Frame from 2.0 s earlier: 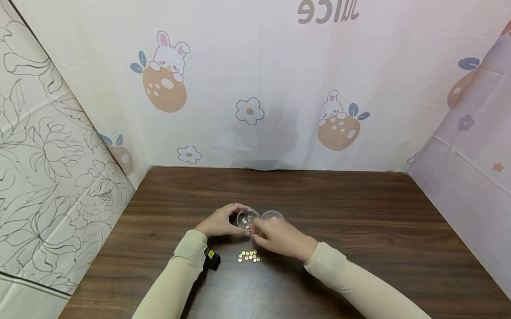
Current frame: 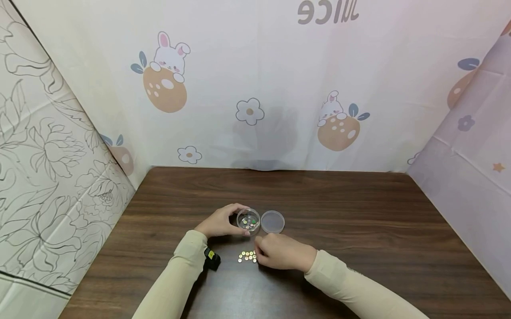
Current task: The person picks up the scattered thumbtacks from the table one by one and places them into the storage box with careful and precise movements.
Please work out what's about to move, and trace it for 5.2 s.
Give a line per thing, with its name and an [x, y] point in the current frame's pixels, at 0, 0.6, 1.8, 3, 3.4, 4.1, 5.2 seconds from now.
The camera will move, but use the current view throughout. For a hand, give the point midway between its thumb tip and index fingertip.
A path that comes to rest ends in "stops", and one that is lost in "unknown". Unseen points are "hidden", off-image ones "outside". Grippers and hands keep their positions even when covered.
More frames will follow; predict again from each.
gold thumbtack: [258, 259] [258, 256] [253, 228] hidden hidden hidden hidden
right hand: [269, 256] [267, 253] [261, 228] [253, 222] [252, 221] [258, 232] [264, 252]

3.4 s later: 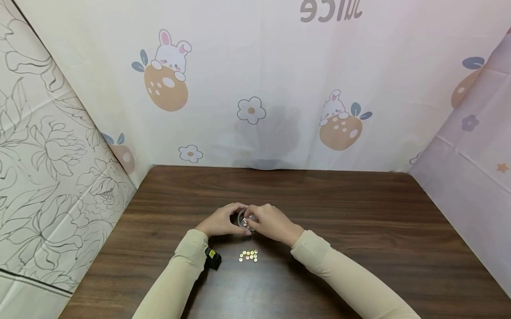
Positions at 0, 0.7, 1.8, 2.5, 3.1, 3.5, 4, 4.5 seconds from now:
gold thumbtack: [255, 252] [255, 252] [255, 252] [255, 251] [255, 251] [256, 249] [255, 234] [254, 219]
right hand: [253, 220] [260, 231] [264, 252] [266, 250] [266, 249] [266, 248] [264, 234] [262, 221]

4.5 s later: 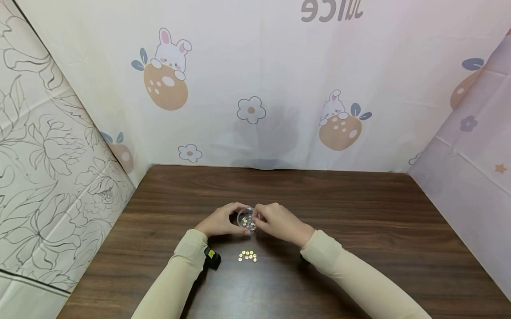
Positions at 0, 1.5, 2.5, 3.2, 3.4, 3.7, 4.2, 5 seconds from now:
right hand: [262, 221] [260, 218] [264, 245] [264, 256] [264, 257] [264, 256] stops

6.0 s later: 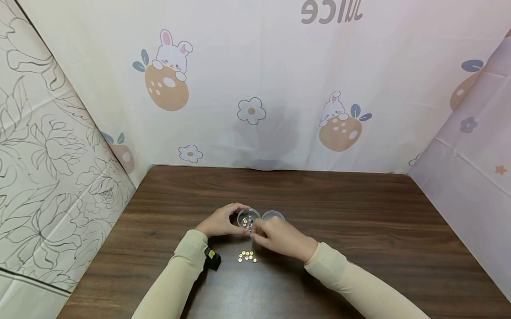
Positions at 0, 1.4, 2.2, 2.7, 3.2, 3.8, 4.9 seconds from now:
right hand: [260, 238] [256, 218] [260, 223] [260, 238] [263, 260] stops

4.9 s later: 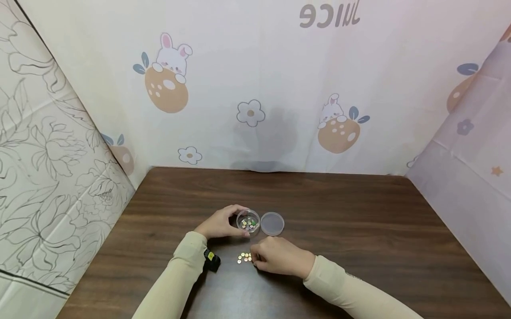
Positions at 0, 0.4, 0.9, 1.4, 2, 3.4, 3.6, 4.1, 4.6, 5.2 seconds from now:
gold thumbtack: [254, 262] [254, 262] [254, 259] [251, 240] [251, 224] hidden hidden hidden hidden hidden
right hand: [264, 265] [264, 265] [263, 261] [260, 242] [259, 226] [257, 227] [259, 232] [259, 247] [259, 255] [260, 255]

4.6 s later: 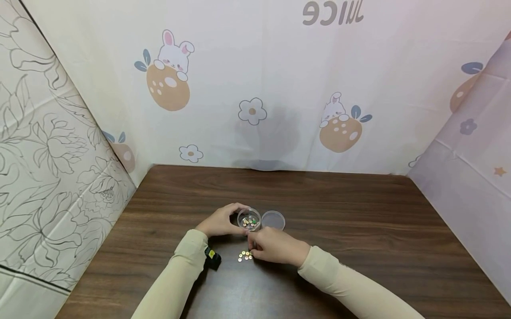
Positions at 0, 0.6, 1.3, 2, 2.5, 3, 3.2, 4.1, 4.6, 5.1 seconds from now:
gold thumbtack: [251, 253] [250, 253] [250, 252] [254, 246] [258, 225] [254, 222] [252, 221] hidden hidden hidden
right hand: [260, 253] [261, 254] [261, 250] [263, 245] [266, 225] [262, 222] [261, 222] [260, 223] [262, 236] [261, 252]

